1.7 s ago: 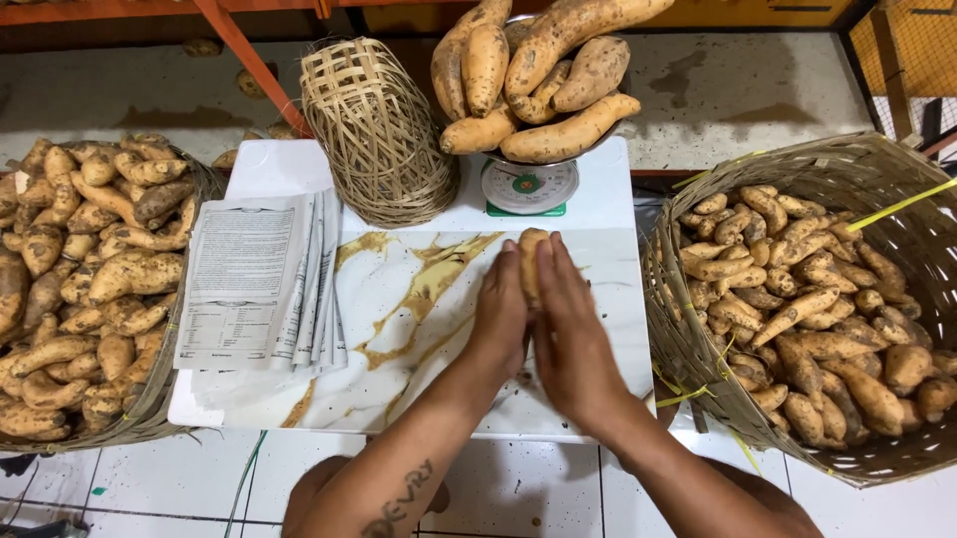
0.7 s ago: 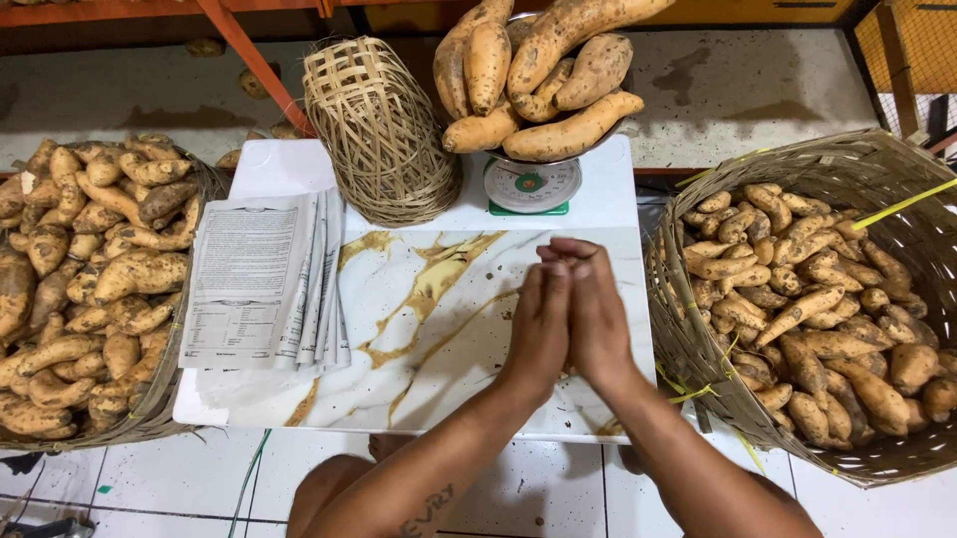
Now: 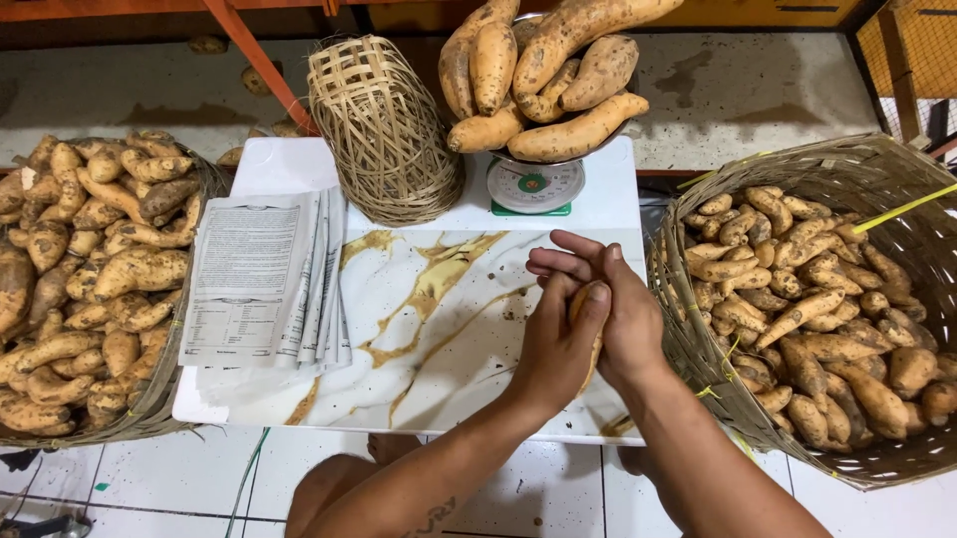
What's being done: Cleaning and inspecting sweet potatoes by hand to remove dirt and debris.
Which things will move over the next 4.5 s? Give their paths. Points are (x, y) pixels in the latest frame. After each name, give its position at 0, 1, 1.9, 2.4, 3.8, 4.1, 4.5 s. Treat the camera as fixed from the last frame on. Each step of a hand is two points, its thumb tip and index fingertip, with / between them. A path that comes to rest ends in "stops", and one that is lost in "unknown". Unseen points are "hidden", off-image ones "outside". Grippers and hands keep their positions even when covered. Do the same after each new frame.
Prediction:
small dirt-speckled sweet potato: (585, 329) (544, 284) (552, 285) hidden (585, 319) (544, 271) (557, 271)
left hand: (598, 285)/(595, 298) (535, 244)/(547, 273) (540, 261)/(557, 269) (534, 254)/(545, 255) (565, 274)/(588, 291) (526, 245)/(549, 239) (533, 249)/(555, 227)
right hand: (621, 250)/(556, 227) (548, 301)/(547, 237) (556, 276)/(552, 220) (530, 316)/(535, 247) (624, 246)/(576, 206) (556, 295)/(567, 228) (576, 280)/(579, 216)

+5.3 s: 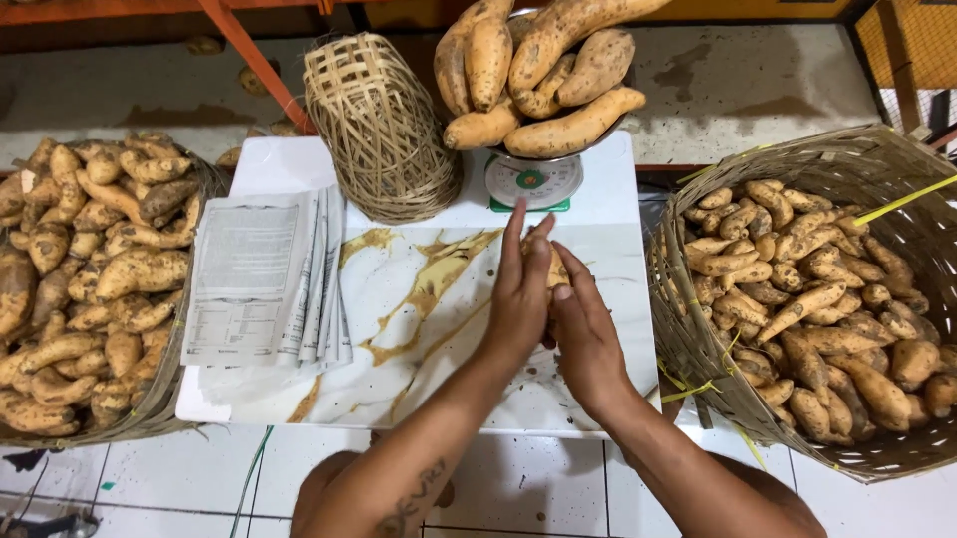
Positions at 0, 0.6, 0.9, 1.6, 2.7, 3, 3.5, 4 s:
small dirt-speckled sweet potato: (553, 275) (564, 302) (569, 280) (552, 250) (549, 251) (553, 256) stops
left hand: (548, 240)/(526, 199) (551, 238)/(577, 246) (560, 246)/(574, 237) (560, 255)/(559, 219) (554, 264)/(555, 221) (558, 269)/(558, 221) stops
right hand: (570, 290)/(563, 243) (586, 273)/(555, 302) (612, 263)/(573, 278) (584, 271)/(587, 261) (595, 275)/(597, 277) (579, 276)/(590, 272) (579, 276)/(590, 275) (579, 280)/(594, 287)

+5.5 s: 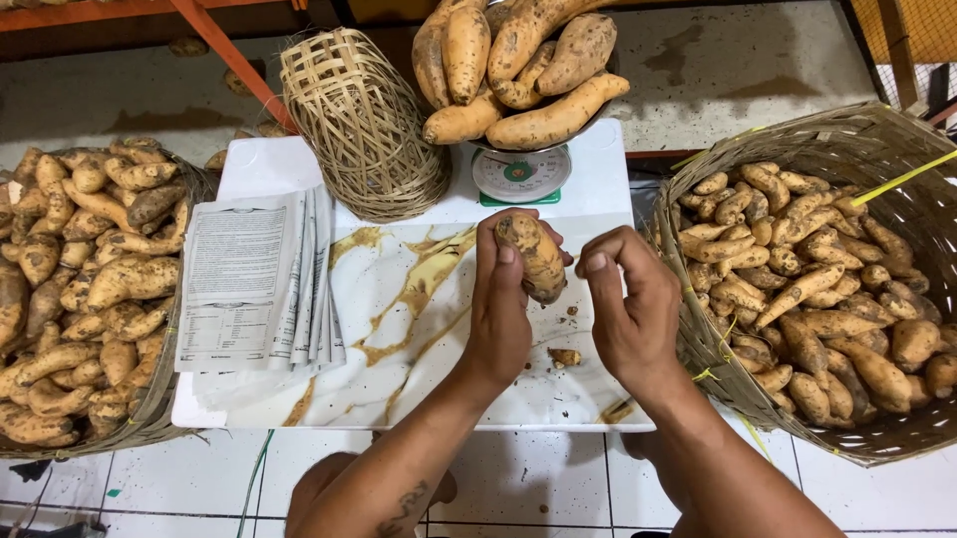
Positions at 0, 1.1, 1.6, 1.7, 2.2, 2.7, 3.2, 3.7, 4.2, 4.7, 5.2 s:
small dirt-speckled sweet potato: (534, 256) (551, 282) (575, 262) (574, 259) (584, 251) (571, 239) (544, 262) (546, 259) (545, 262) (546, 267) (538, 274)
left hand: (506, 250)/(534, 217) (525, 234)/(561, 245) (594, 274)/(590, 242) (589, 270)/(587, 250) (555, 250)/(577, 249) (527, 242)/(538, 184) (500, 234)/(537, 192) (504, 239)/(538, 185) (511, 248)/(547, 202) (532, 258)/(553, 214) (512, 244)/(537, 240)
right hand: (606, 257)/(585, 275) (563, 270)/(553, 217) (598, 234)/(566, 209) (605, 225)/(567, 207) (612, 218)/(596, 189) (601, 248)/(592, 211) (568, 279)/(564, 238) (570, 278)/(569, 247) (535, 297)/(576, 258) (538, 303)/(589, 272) (517, 302)/(572, 277)

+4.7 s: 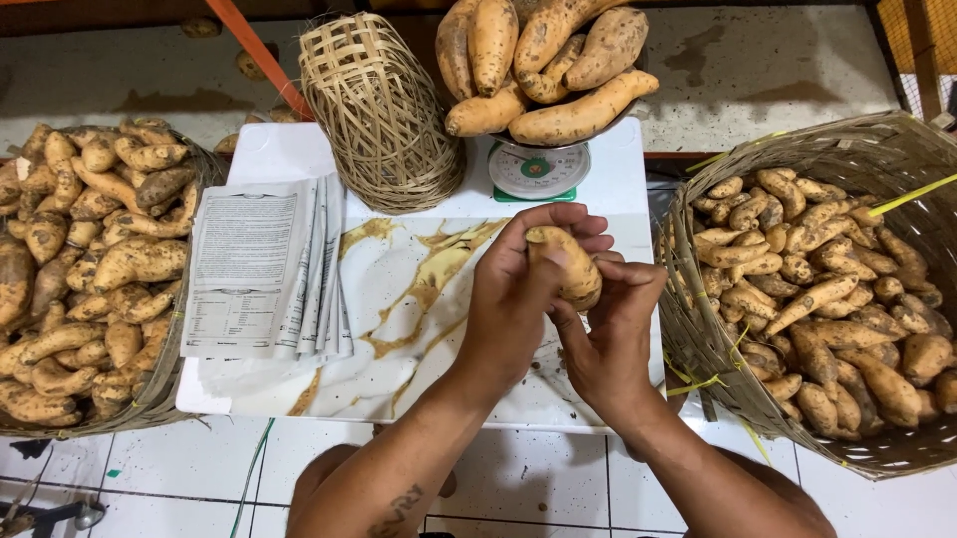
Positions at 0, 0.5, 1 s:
left hand: (556, 256)/(577, 213) (535, 241)/(559, 238) (551, 259)/(566, 240)
right hand: (556, 302)/(609, 273) (535, 301)/(592, 278) (543, 298)/(601, 281)

